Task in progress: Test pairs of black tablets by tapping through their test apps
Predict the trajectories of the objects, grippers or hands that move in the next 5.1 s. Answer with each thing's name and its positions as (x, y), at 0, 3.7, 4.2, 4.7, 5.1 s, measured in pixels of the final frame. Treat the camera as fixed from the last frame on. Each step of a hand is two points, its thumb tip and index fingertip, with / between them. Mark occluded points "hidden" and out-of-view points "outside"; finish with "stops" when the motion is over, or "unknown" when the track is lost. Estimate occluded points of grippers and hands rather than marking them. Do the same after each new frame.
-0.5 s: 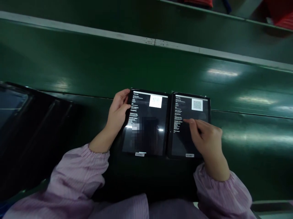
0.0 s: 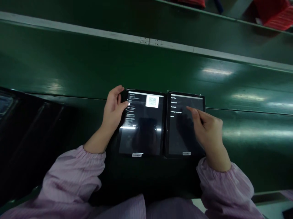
black tablet: (142, 124) (253, 141) hidden hidden hidden
black tablet: hidden hidden (117, 143) (126, 133) (124, 134)
black tablet: (8, 125) (67, 167) (169, 143) (183, 132) (183, 133)
right hand: (193, 109)/(184, 107) (77, 173)/(89, 141) (178, 144)/(174, 137) (195, 127)/(200, 115) (196, 117)/(200, 108)

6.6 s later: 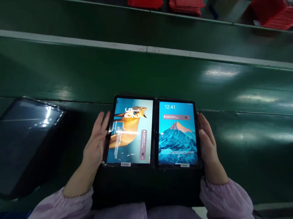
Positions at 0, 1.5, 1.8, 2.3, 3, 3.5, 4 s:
left hand: (107, 127)/(101, 109) (115, 159)/(102, 133) (114, 159)/(105, 133) (121, 140)/(99, 120) (117, 151)/(100, 124) (114, 150)/(102, 123) (110, 149)/(102, 123)
right hand: (199, 127)/(199, 112) (202, 154)/(203, 140) (190, 163)/(180, 161) (193, 169)/(182, 167) (178, 162)/(171, 162) (185, 158)/(176, 156) (201, 139)/(191, 133)

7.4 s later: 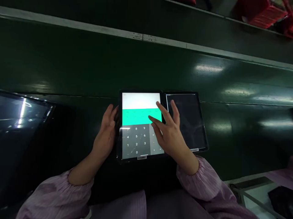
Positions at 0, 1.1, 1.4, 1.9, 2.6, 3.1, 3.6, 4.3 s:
left hand: (114, 118)/(113, 103) (125, 124)/(116, 104) (124, 124)/(117, 104) (124, 121)/(117, 103) (127, 104)/(120, 90) (121, 98)/(117, 87) (120, 102)/(118, 86) (122, 101)/(118, 85)
right hand: (155, 122)/(147, 117) (160, 119)/(152, 115) (160, 119)/(152, 116) (182, 113)/(175, 109) (207, 112)/(203, 110) (201, 120)/(192, 115) (194, 122)/(183, 123) (185, 110)/(181, 103)

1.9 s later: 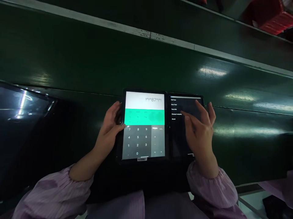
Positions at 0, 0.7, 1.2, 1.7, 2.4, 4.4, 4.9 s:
black tablet: (144, 125) (144, 125) (143, 124) (142, 124) (142, 124) (179, 126) (230, 125)
black tablet: (187, 125) (188, 125) (185, 128) (185, 128) (185, 128) (219, 131) hidden
left hand: (125, 121)/(120, 102) (130, 104)/(123, 88) (124, 97)/(121, 85) (123, 101)/(122, 84) (125, 100)/(122, 83) (153, 130)/(149, 110) (162, 117)/(160, 104)
right hand: (186, 116)/(178, 112) (211, 117)/(205, 114) (204, 125)/(195, 119) (197, 126)/(186, 127) (189, 114)/(185, 106) unknown

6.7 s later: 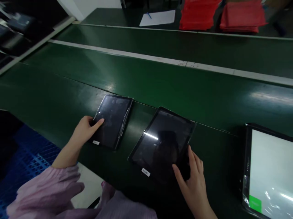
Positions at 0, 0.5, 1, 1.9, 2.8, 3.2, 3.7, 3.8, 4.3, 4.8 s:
black tablet: (163, 146) (182, 151) (184, 151) (185, 150) (188, 152) (188, 151) (204, 151) stops
black tablet: (111, 121) (146, 132) (148, 134) (147, 133) (146, 132) (150, 130) (161, 132) (162, 133) (164, 131) (164, 131)
left hand: (105, 118)/(95, 121) (141, 127)/(130, 118) (169, 111)/(169, 108) (162, 111)/(162, 109) (134, 119)/(133, 104) (139, 117)/(137, 101) (147, 123)/(149, 107) (149, 124)/(150, 107) (154, 131)/(144, 103) (148, 122)/(145, 112)
right hand: (175, 162)/(187, 144) (201, 156)/(209, 143) (207, 154)/(210, 142) (205, 147)/(213, 135) (212, 156)/(231, 142) (214, 154)/(231, 139) (187, 153)/(185, 141) (188, 152)/(184, 144) (208, 169)/(194, 157) (188, 154)/(180, 149)

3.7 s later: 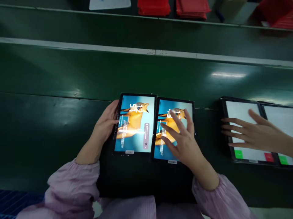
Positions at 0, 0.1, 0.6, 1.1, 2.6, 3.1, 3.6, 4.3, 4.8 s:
left hand: (119, 118)/(117, 102) (121, 119)/(118, 102) (125, 124)/(109, 99) (119, 118)/(115, 108) (127, 144)/(111, 111) (123, 148)/(110, 113) (118, 146)/(108, 113) (119, 145)/(110, 114) (119, 119)/(115, 108)
right hand: (161, 134)/(159, 125) (161, 133)/(158, 128) (176, 141)/(167, 136) (159, 135)/(155, 133) (178, 159)/(171, 157) (169, 160)/(163, 159) (166, 156)/(159, 157) (167, 157)/(162, 158) (191, 126)/(184, 128)

